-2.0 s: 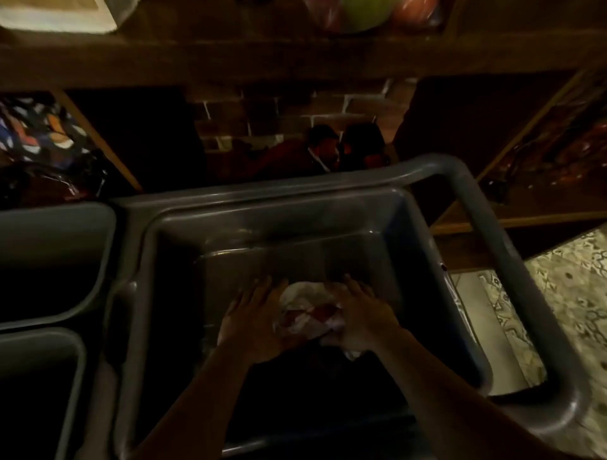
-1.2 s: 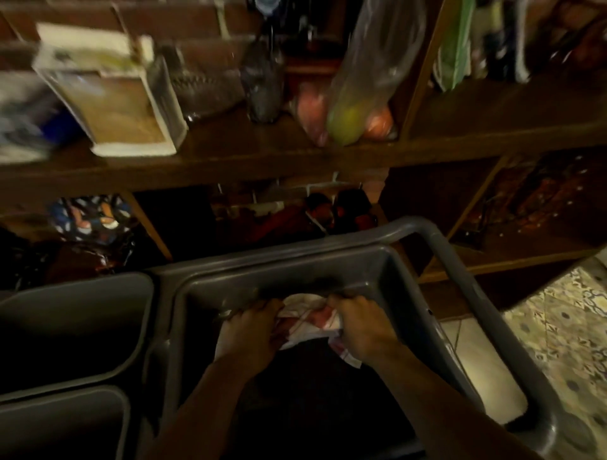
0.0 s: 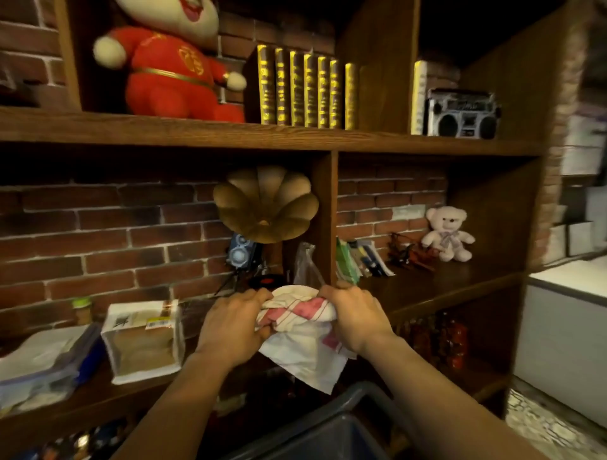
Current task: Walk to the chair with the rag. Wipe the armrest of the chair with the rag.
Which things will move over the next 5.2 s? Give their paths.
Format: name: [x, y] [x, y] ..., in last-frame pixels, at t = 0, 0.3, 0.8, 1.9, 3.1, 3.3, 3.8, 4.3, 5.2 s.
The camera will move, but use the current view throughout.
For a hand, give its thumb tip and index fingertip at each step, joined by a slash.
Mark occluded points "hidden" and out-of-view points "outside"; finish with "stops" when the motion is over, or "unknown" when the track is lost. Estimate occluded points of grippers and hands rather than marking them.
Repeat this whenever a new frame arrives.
white rag with red stripes: [300, 330] [408, 330] outside outside outside outside outside outside outside
left hand: [273, 322]/[273, 296] [384, 318]/[382, 291] outside outside outside outside outside outside outside
right hand: [327, 330]/[316, 299] [438, 332]/[424, 299] outside outside outside outside outside outside outside

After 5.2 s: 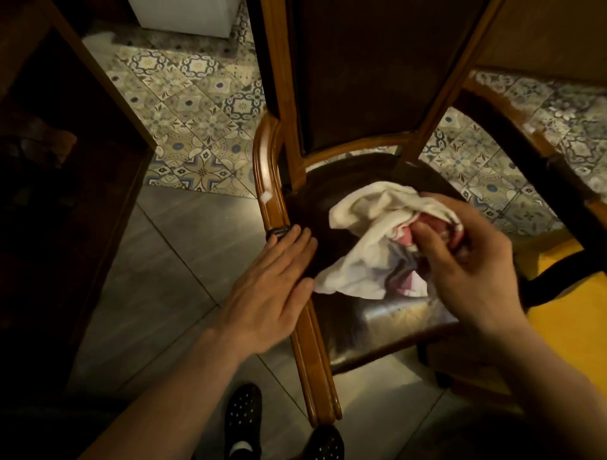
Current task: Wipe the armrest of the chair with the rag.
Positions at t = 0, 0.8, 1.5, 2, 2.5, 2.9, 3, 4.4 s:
white rag with red stripes: [389, 240] [259, 193] [254, 163] [264, 202] [293, 261] [413, 196] [498, 156] outside
left hand: [311, 273]/[313, 239] [321, 297]/[319, 243] [322, 287]/[316, 239] [306, 281]/[306, 239] [296, 285]/[297, 209] [390, 213]/[442, 119] [461, 173]/[556, 40] outside
right hand: [421, 224]/[419, 198] [264, 204]/[245, 175] [267, 184]/[254, 147] [286, 220]/[264, 191] [318, 263]/[282, 232] [450, 230]/[423, 139] [531, 210]/[536, 68] outside

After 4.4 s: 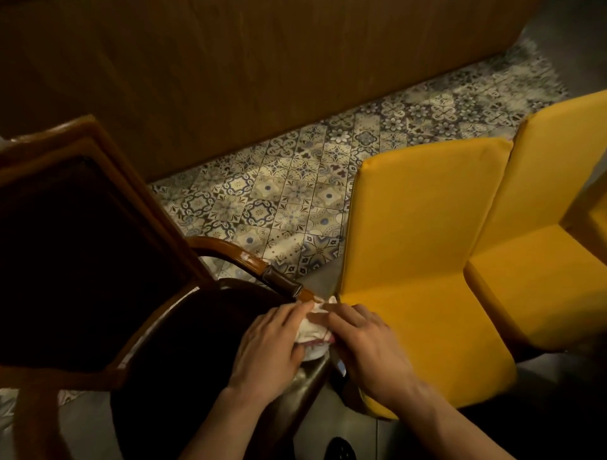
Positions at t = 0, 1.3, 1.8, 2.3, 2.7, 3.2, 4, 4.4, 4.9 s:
white rag with red stripes: [315, 328] [322, 313] [321, 315] [313, 306] [314, 307] [311, 305] [253, 255] [221, 246] [238, 259]
left hand: [309, 338]/[312, 294] [298, 293]/[293, 266] [297, 293]/[293, 267] [296, 291]/[293, 268] [297, 288]/[295, 267] [314, 300]/[305, 270] [303, 305]/[296, 272] stops
right hand: [325, 341]/[311, 311] [323, 321]/[321, 302] [323, 315]/[322, 302] [308, 305]/[308, 288] [315, 319]/[311, 289] [317, 312]/[310, 293] [257, 251]/[245, 247] [223, 244]/[211, 236] [242, 256]/[225, 256]

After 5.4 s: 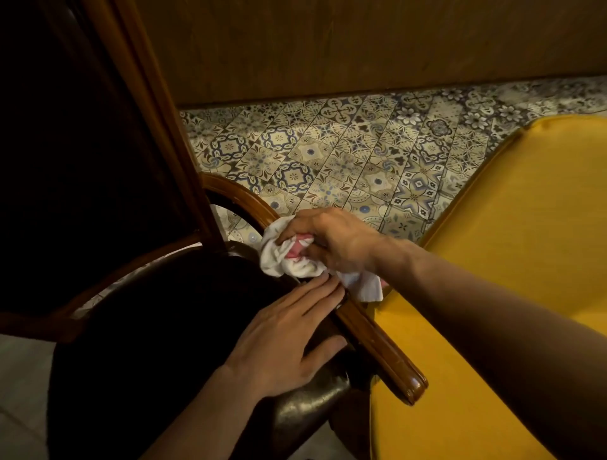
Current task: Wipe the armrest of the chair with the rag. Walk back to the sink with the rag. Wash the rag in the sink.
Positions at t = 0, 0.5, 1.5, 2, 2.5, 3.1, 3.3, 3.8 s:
white rag with red stripes: [296, 251] [329, 309] hidden hidden hidden hidden hidden hidden
left hand: [347, 335]/[345, 285] [343, 333]/[327, 250] unknown
right hand: [304, 248]/[281, 237] [336, 313]/[328, 276] unknown

